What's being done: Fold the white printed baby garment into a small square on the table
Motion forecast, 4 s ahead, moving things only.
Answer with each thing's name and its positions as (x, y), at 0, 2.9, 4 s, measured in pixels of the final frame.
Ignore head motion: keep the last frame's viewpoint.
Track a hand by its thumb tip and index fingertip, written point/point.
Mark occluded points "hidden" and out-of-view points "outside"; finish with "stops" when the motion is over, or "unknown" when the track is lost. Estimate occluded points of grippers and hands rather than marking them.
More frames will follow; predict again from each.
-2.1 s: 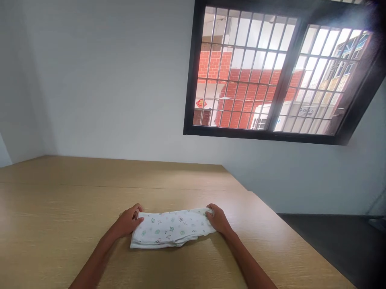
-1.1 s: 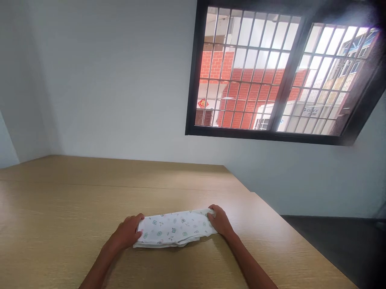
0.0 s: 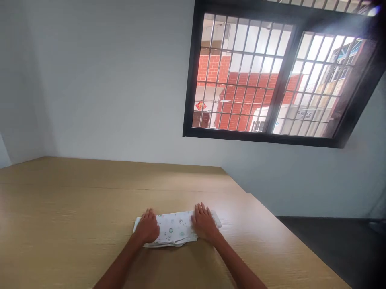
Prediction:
white printed baby pants: (177, 228) (162, 252) (167, 242)
left hand: (159, 224)/(157, 211) (142, 251)/(149, 245) (181, 265)/(188, 261)
right hand: (192, 215)/(195, 206) (170, 218)/(169, 215) (173, 198)/(168, 203)

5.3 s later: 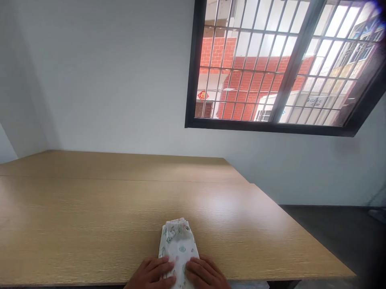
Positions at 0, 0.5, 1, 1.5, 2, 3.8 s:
white printed baby pants: (179, 253) (179, 238) (183, 242) (180, 235) (173, 236) (179, 213)
left hand: (164, 285)/(177, 274) (170, 231)/(168, 227) (184, 254)/(190, 229) (167, 233)/(165, 218) (169, 231)/(169, 218) (167, 174)/(166, 168)
right hand: (190, 282)/(184, 271) (193, 230)/(194, 233) (168, 239)/(170, 217) (189, 229)/(195, 215) (176, 240)/(178, 217) (203, 182)/(203, 185)

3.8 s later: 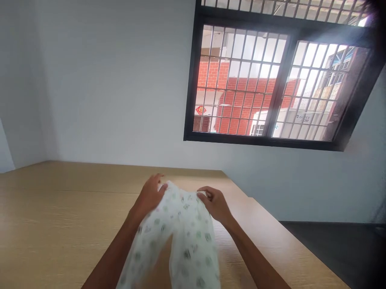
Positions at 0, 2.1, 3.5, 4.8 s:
white printed baby pants: (176, 229) (201, 247) (174, 251) (176, 229)
left hand: (166, 188)/(165, 182) (169, 214)/(166, 220) (133, 233)/(135, 219) (170, 232)/(171, 217)
right hand: (200, 197)/(199, 199) (248, 283)/(240, 261) (219, 239)/(216, 229) (172, 221)/(172, 214)

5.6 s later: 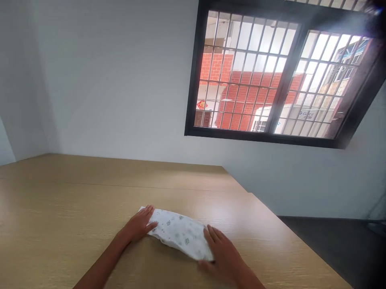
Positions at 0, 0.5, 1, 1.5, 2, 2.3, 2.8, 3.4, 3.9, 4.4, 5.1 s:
white printed baby pants: (177, 232) (173, 254) (175, 249) (176, 245) (170, 235) (169, 237) (174, 241) (172, 239) (170, 245) (175, 258) (177, 247)
left hand: (156, 221)/(154, 207) (169, 225)/(164, 211) (174, 230)/(173, 230) (168, 235)/(168, 219) (184, 268)/(187, 247) (186, 271)/(186, 243) (172, 236)/(180, 220) (164, 244)/(172, 229) (153, 277)/(165, 242) (159, 260)/(162, 261) (165, 260)/(173, 240)

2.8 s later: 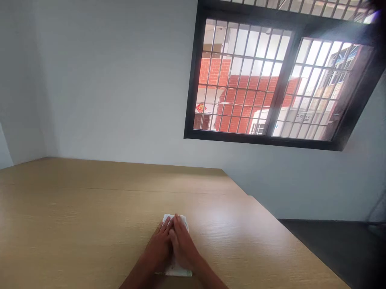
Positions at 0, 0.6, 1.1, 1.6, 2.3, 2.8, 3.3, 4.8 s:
white printed baby pants: (175, 246) (172, 244) (171, 251) (176, 264) (178, 253) (176, 258) (175, 254) (194, 267)
left hand: (172, 241)/(180, 224) (165, 250)/(172, 234) (154, 285)/(165, 247) (160, 267)/(163, 268) (166, 266)/(174, 245) (167, 280)/(171, 251) (164, 281)/(172, 255) (167, 239)/(153, 231)
right hand: (172, 227)/(175, 215) (178, 246)/(182, 226) (178, 277)/(177, 244) (191, 266)/(184, 264) (186, 265)/(186, 240) (181, 264)/(188, 237) (182, 272)/(186, 243) (229, 246)/(226, 240)

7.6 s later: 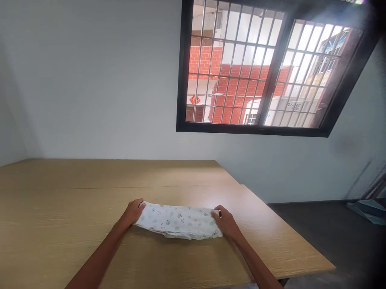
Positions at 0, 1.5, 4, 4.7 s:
white printed baby pants: (178, 221) (165, 218) (164, 249) (165, 236)
left hand: (144, 203)/(141, 207) (146, 221)/(142, 208) (167, 239)/(167, 229) (166, 254)/(170, 233)
right hand: (213, 211)/(214, 212) (179, 212)/(184, 201) (159, 218)/(158, 217) (166, 213)/(163, 204)

